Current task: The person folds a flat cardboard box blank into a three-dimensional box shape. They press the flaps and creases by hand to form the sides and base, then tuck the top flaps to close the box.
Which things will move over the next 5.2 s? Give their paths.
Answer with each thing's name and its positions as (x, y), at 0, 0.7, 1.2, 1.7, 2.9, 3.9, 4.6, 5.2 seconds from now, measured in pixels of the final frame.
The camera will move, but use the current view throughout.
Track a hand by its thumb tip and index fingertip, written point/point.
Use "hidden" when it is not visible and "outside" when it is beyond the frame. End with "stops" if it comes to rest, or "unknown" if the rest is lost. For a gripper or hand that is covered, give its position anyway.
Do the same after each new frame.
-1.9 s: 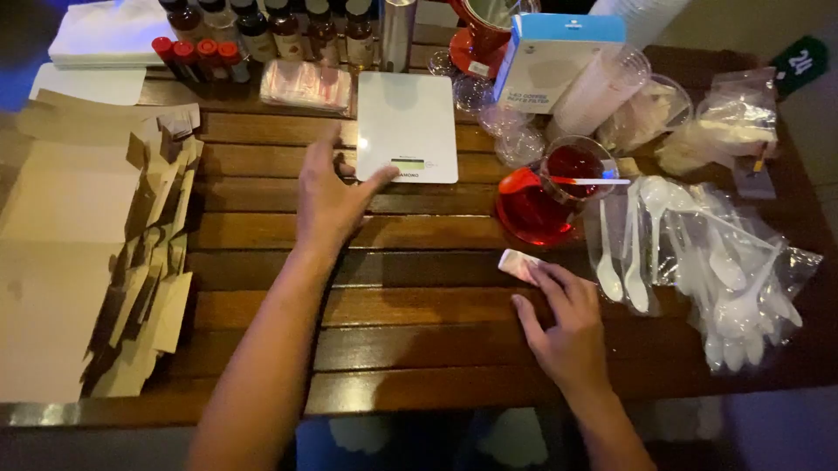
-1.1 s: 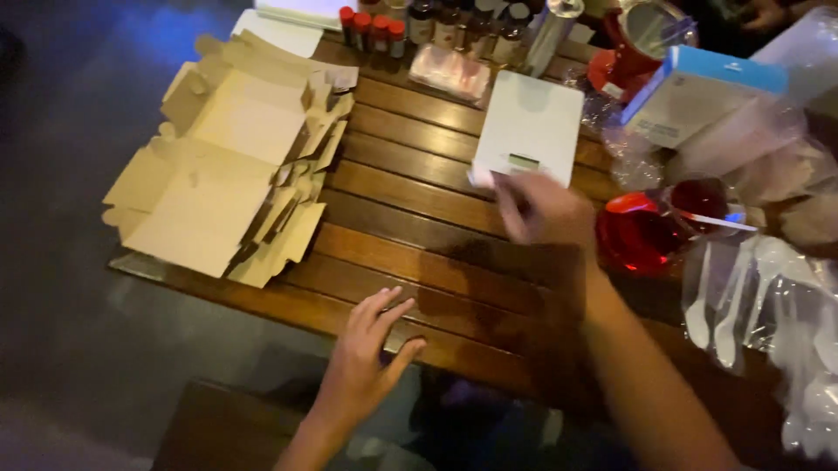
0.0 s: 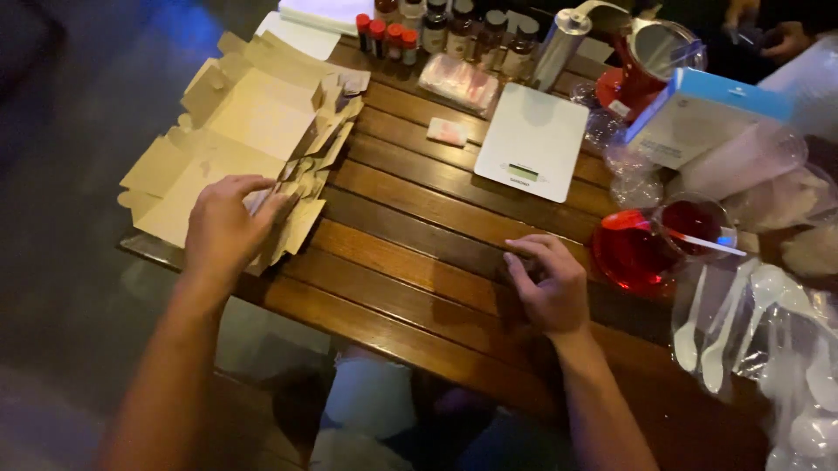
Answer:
brown cardboard box blank: (233, 154) (315, 221) (391, 283) (397, 257) (457, 282) (465, 301) stops
right hand: (506, 257)/(506, 244) (514, 258)/(524, 231) (556, 311)/(550, 270) (493, 293)/(509, 264) (528, 338)/(566, 285) (541, 257)/(569, 217) (477, 242)/(480, 213) (484, 297)/(491, 262)

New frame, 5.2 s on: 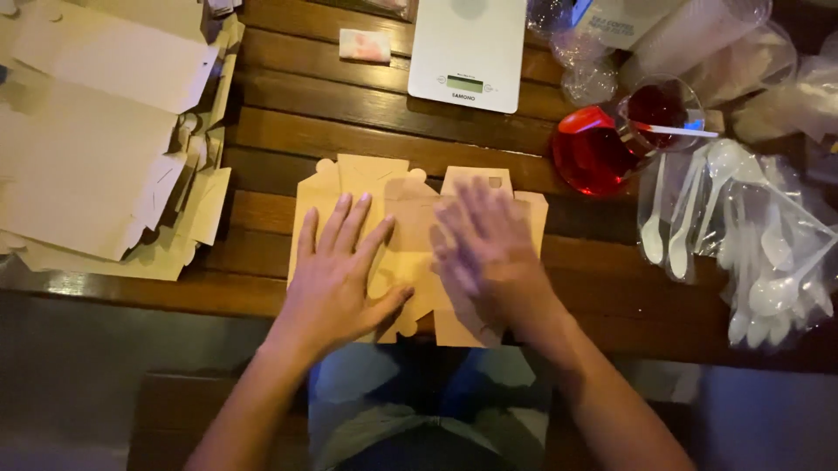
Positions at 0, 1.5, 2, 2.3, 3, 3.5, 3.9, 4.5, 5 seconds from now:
brown cardboard box blank: (416, 251) (420, 235) (421, 234) (422, 237) (420, 235) stops
left hand: (411, 293)/(395, 220) (452, 268)/(446, 208) (437, 251)/(434, 184) (395, 234)/(394, 176) (391, 238)/(354, 167) (385, 244)/(338, 164) (384, 325)/(338, 249) (319, 325)/(319, 293) (364, 343)/(351, 288)
right hand: (442, 244)/(441, 204) (451, 264)/(463, 201) (446, 258)/(453, 197) (447, 246)/(425, 193) (394, 230)/(376, 182) (353, 214)/(327, 162) (345, 228)/(328, 168) (342, 233)/(330, 169) (343, 234)/(330, 171)

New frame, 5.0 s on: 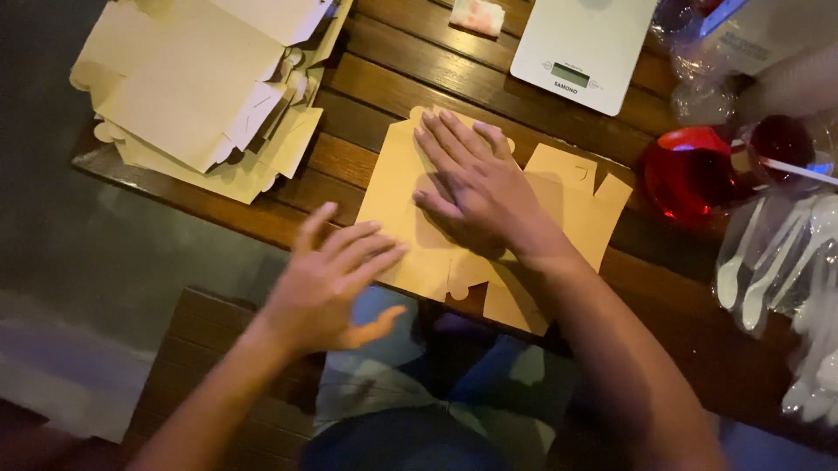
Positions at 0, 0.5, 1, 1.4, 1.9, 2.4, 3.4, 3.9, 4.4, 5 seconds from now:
left hand: (410, 309)/(411, 252) (461, 365)/(466, 279) (505, 382)/(525, 288) (511, 383)/(526, 290) (543, 387)/(553, 292) (538, 413)/(579, 318) (449, 202)/(437, 148) (444, 203)/(431, 137) (452, 205)/(455, 135) (513, 271)/(509, 194)
right hand: (414, 200)/(417, 135) (418, 194)/(418, 131) (446, 176)/(440, 131) (512, 275)/(497, 220) (537, 256)/(538, 195) (536, 258)/(538, 196) (521, 254)/(527, 193) (446, 187)/(434, 141) (494, 171)/(486, 150) (521, 224)/(525, 174)

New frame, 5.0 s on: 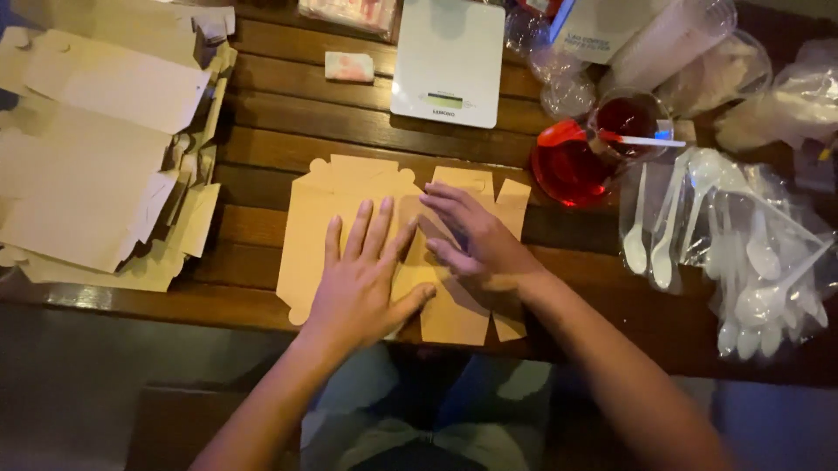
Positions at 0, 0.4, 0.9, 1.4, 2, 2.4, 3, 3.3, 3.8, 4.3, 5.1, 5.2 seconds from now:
left hand: (435, 294)/(414, 224) (442, 286)/(412, 208) (447, 297)/(427, 211) (450, 302)/(439, 194) (457, 311)/(445, 193) (452, 306)/(457, 195) (451, 304)/(462, 198) (453, 314)/(462, 252) (451, 331)/(458, 249) (377, 283)/(353, 214) (385, 286)/(356, 215) (386, 291)/(359, 216)
right hand: (429, 249)/(420, 203) (432, 254)/(417, 227) (467, 282)/(458, 217) (462, 288)/(452, 209) (462, 288)/(457, 203) (471, 287)/(467, 208) (491, 326)/(488, 229) (491, 325)/(489, 230) (463, 307)/(462, 236) (473, 297)/(479, 234) (581, 278)/(555, 250) (580, 272)/(551, 248)

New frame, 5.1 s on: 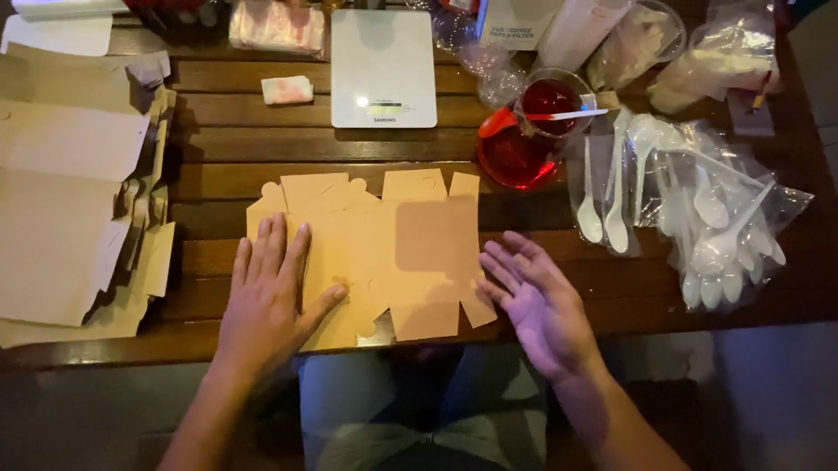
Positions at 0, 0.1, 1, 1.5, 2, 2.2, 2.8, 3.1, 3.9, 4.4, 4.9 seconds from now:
brown cardboard box blank: (365, 259) (367, 258) (365, 275) (355, 261) (377, 246) (393, 280) (391, 280) (387, 281) (389, 288) (391, 294) (390, 296)
left hand: (347, 292)/(308, 228) (348, 297)/(310, 229) (391, 354)/(411, 296) (304, 314)/(337, 279) (291, 216)/(295, 227) (321, 249)/(295, 210) (339, 203)/(325, 168) (337, 200)/(331, 177) (355, 228)/(348, 215) (345, 231)/(366, 223) (349, 227)/(373, 217)
right hand: (525, 252)/(506, 230) (525, 246)/(503, 229) (509, 239)/(480, 233) (513, 254)/(492, 225) (460, 289)/(463, 233) (470, 297)/(480, 236) (412, 203)/(397, 161) (423, 193)/(424, 176) (426, 220)/(420, 203) (426, 223)/(416, 212) (425, 225)/(418, 216)

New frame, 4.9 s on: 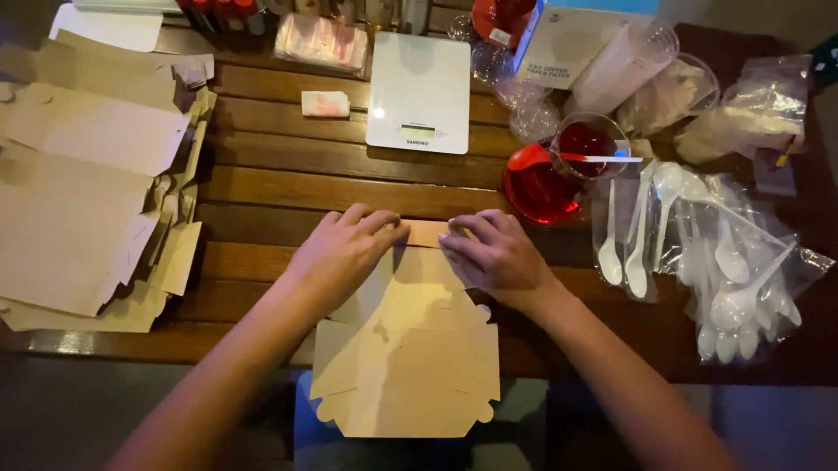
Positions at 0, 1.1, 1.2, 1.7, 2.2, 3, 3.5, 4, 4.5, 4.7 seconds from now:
left hand: (374, 243)/(398, 235) (424, 293)/(417, 236) (421, 292)/(414, 235) (427, 291)/(409, 232) (425, 295)/(404, 226) (427, 293)/(390, 219) (426, 295)/(423, 239) (421, 288)/(401, 227) (419, 290)/(393, 226) (421, 289)/(393, 224)
right hand: (449, 248)/(443, 240) (424, 258)/(417, 231) (418, 273)/(406, 231) (428, 296)/(424, 239) (431, 300)/(428, 237) (423, 300)/(423, 238) (428, 301)/(429, 239) (424, 296)/(429, 243) (403, 303)/(407, 235) (419, 305)/(429, 237)

